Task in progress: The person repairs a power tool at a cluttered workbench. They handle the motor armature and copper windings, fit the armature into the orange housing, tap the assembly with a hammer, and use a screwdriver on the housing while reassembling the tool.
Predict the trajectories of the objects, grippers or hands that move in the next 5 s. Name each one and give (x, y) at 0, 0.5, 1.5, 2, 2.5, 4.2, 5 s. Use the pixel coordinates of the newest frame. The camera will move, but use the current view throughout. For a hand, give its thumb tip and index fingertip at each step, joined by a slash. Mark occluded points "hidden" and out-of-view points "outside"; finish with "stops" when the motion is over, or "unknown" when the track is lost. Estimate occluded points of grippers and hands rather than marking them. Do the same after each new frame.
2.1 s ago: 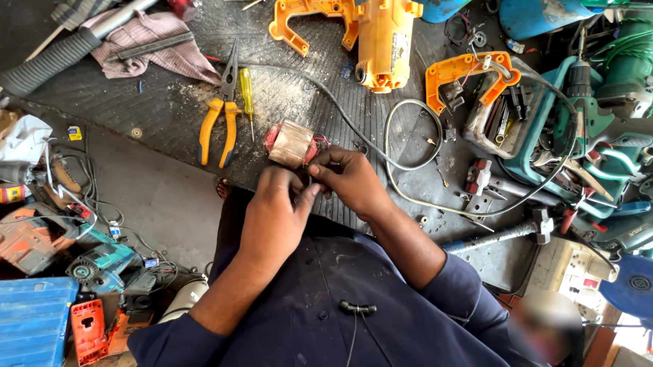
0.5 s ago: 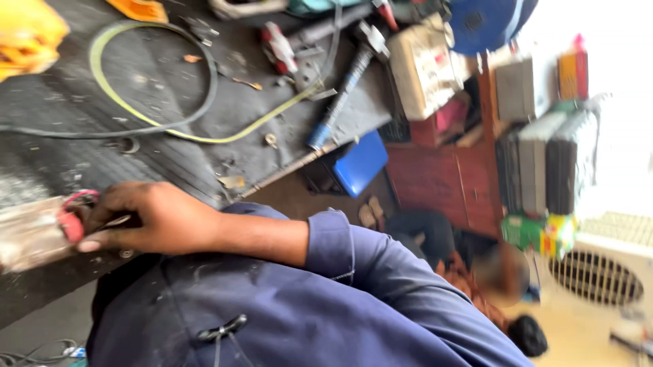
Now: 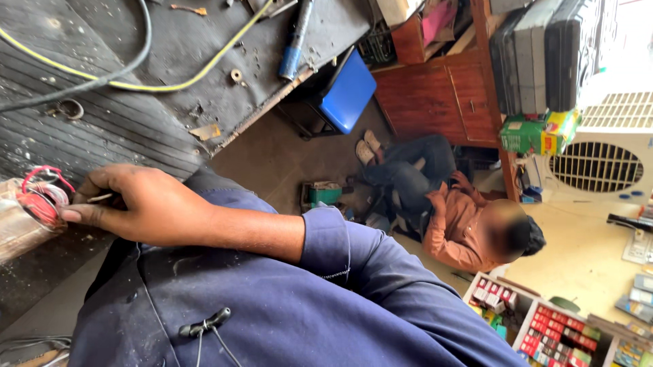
motor stator with copper windings and red leads: (22, 216) (4, 218) outside outside outside hidden (81, 211)
right hand: (36, 218)/(69, 208) (64, 229)/(83, 206) (62, 217)/(59, 208) (52, 192)/(40, 172) (86, 157)/(89, 144) (98, 196)/outside (150, 212)/(48, 177)

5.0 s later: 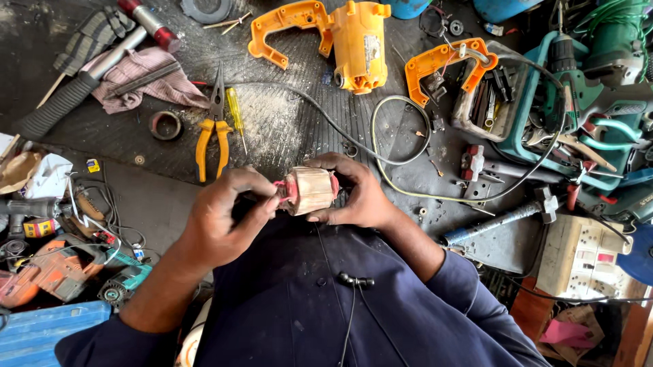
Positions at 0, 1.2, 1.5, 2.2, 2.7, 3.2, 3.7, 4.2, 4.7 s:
motor stator with copper windings and red leads: (309, 191) (304, 210) (296, 214) (326, 164) (315, 167) (313, 165) (299, 96) (255, 117) (260, 149)
orange motor housing: (359, 47) (359, 47) (359, 47) (359, 47) (359, 47) (359, 47) (359, 47) (358, 40) (351, 162)
left hand: (277, 197)/(269, 182) (279, 208)/(276, 215) (276, 207)/(269, 205) (173, 177)/(172, 181) (302, 188)/(317, 164) (317, 199)/(296, 135) (298, 189)/(282, 130) (274, 141)/(251, 94) (176, 137)/(257, 115)
right hand: (314, 222)/(309, 167) (307, 234)/(320, 209) (304, 238)/(314, 210) (318, 188)/(367, 137) (315, 193)/(330, 150) (320, 193)/(323, 157) (295, 133)/(329, 114) (322, 29)/outside (328, 182)/(372, 113)

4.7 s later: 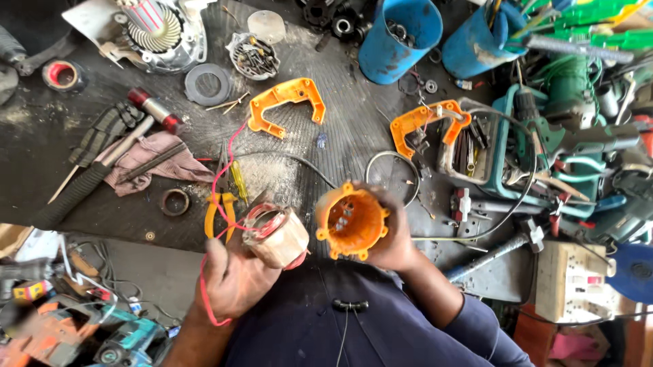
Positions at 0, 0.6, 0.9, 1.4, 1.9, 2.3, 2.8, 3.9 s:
motor stator with copper windings and red leads: (276, 236) (254, 284) (219, 274) (167, 306) (193, 331) (185, 351) (193, 340) (344, 282)
orange motor housing: (352, 221) (322, 236) (325, 227) (287, 262) (272, 274) (269, 282) (275, 277) (341, 251)
left hand: (203, 243)/(268, 201) (213, 294)/(253, 241) (173, 294)/(212, 236) (157, 363)/(157, 251) (204, 364)/(168, 284) outside/(177, 335) (207, 362)/(187, 320) (351, 306)/(349, 259)
right hand: (337, 254)/(372, 193) (327, 278)/(351, 217) (325, 271)/(352, 200) (252, 310)/(283, 250) (215, 325)/(251, 276) (206, 347)/(243, 283) (212, 336)/(244, 275) (321, 303)/(348, 236)

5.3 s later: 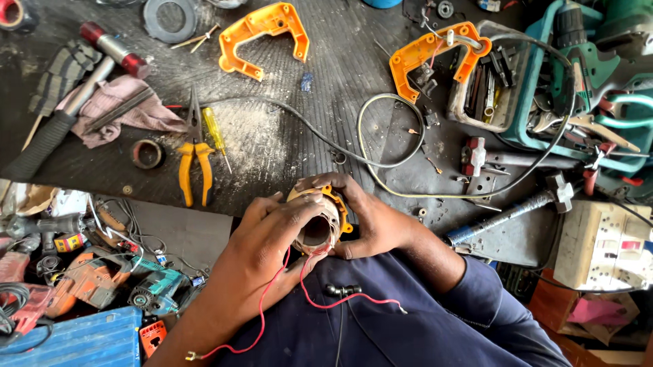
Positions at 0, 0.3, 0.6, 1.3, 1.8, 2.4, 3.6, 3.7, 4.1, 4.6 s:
motor stator with copper windings and red leads: (314, 226) (317, 220) (313, 221) (309, 224) (318, 222) (320, 217) (339, 203) (340, 208) (331, 204) (327, 209)
orange motor housing: (329, 207) (330, 204) (327, 203) (326, 205) (328, 209) (310, 209) (318, 204) (317, 206) (312, 203) (309, 207)
left hand: (322, 255)/(320, 200) (321, 253)/(323, 195) (318, 252)/(316, 197) (311, 258)/(313, 197) (317, 256)/(318, 195) (303, 255)/(286, 175) (326, 235)/(332, 166) (323, 238)/(335, 172) (315, 235)/(331, 169) (313, 240)/(330, 173)
right hand: (328, 254)/(314, 185) (327, 252)/(314, 181) (330, 249)/(312, 184) (324, 252)/(309, 186) (325, 254)/(312, 184) (344, 227)/(316, 180) (358, 228)/(332, 173) (354, 234)/(329, 178) (349, 228)/(326, 174) (345, 238)/(321, 185)

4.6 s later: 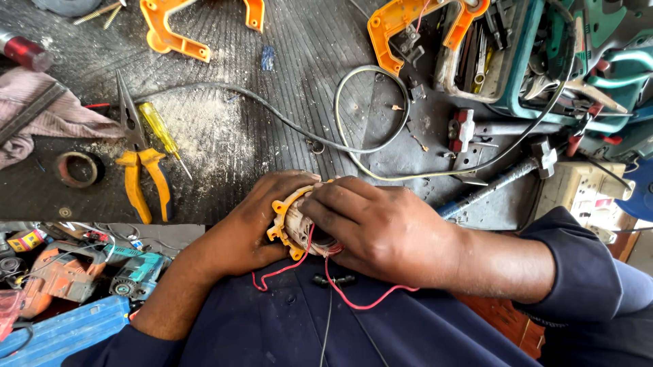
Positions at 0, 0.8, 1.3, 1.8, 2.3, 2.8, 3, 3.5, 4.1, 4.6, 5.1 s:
motor stator with copper windings and red leads: (314, 224) (316, 235) (318, 229) (291, 249) (303, 249) (292, 240) (292, 238) (293, 243) (289, 284) (273, 240) (266, 234)
orange motor housing: (293, 219) (296, 225) (306, 225) (308, 228) (313, 227) (288, 228) (288, 225) (287, 232) (283, 263) (271, 237) (266, 233)
left hand: (301, 252)/(313, 180) (304, 257)/(317, 188) (289, 288)/(287, 190) (314, 271)/(297, 228) (312, 265)/(302, 223) (263, 263)/(257, 174) (277, 254)/(266, 173) (267, 266)/(277, 196) (246, 315)/(272, 258) (236, 258)/(262, 207) (236, 227)/(252, 173)
right hand: (339, 259)/(306, 207) (328, 269)/(303, 218) (333, 283)/(307, 166) (304, 269)/(280, 193) (303, 273)/(283, 193) (326, 255)/(276, 192) (318, 241)/(279, 194) (319, 238)/(285, 198) (326, 268)/(290, 211) (308, 239)/(281, 184) (297, 261)/(266, 170)

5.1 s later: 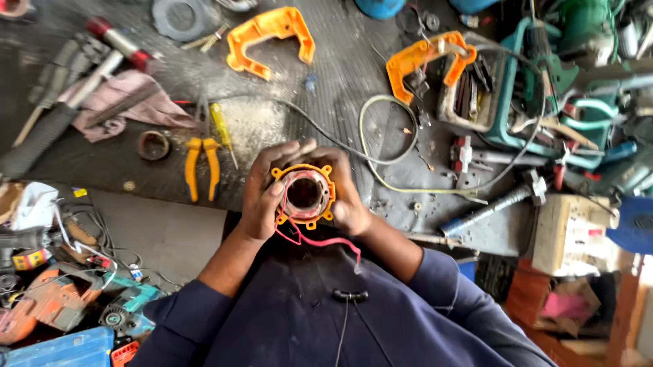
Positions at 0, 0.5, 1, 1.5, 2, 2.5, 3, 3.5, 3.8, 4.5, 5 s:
orange motor housing: (304, 192) (282, 139) (293, 98) (298, 86) (327, 80) (334, 80) (336, 78) (333, 76) (336, 82) (339, 86) (349, 89)
red-faced mallet with black grip: (68, 107) (68, 107) (51, 95) (225, 180) (270, 279) (257, 316) (271, 314) (276, 315) (250, 314) (247, 241) (258, 262)
left hand: (284, 179)/(296, 146) (71, 131)/(21, 112) (23, 114)/(34, 120) (206, 225)/(207, 213) (260, 246)/(252, 239) (272, 264)/(261, 254) (286, 268)/(270, 251) (288, 263)/(270, 250) (280, 257)/(268, 247) (262, 229)/(251, 216) (271, 225)/(258, 215)
right hand: (331, 208)/(308, 145) (285, 106)/(280, 69) (339, 50)/(269, 40) (335, 43)/(284, 25) (365, 33)/(312, 22) (378, 37)/(328, 25) (378, 37)/(327, 25) (375, 36)/(322, 27) (376, 41)/(325, 32) (384, 44)/(336, 33) (392, 49)/(347, 36)

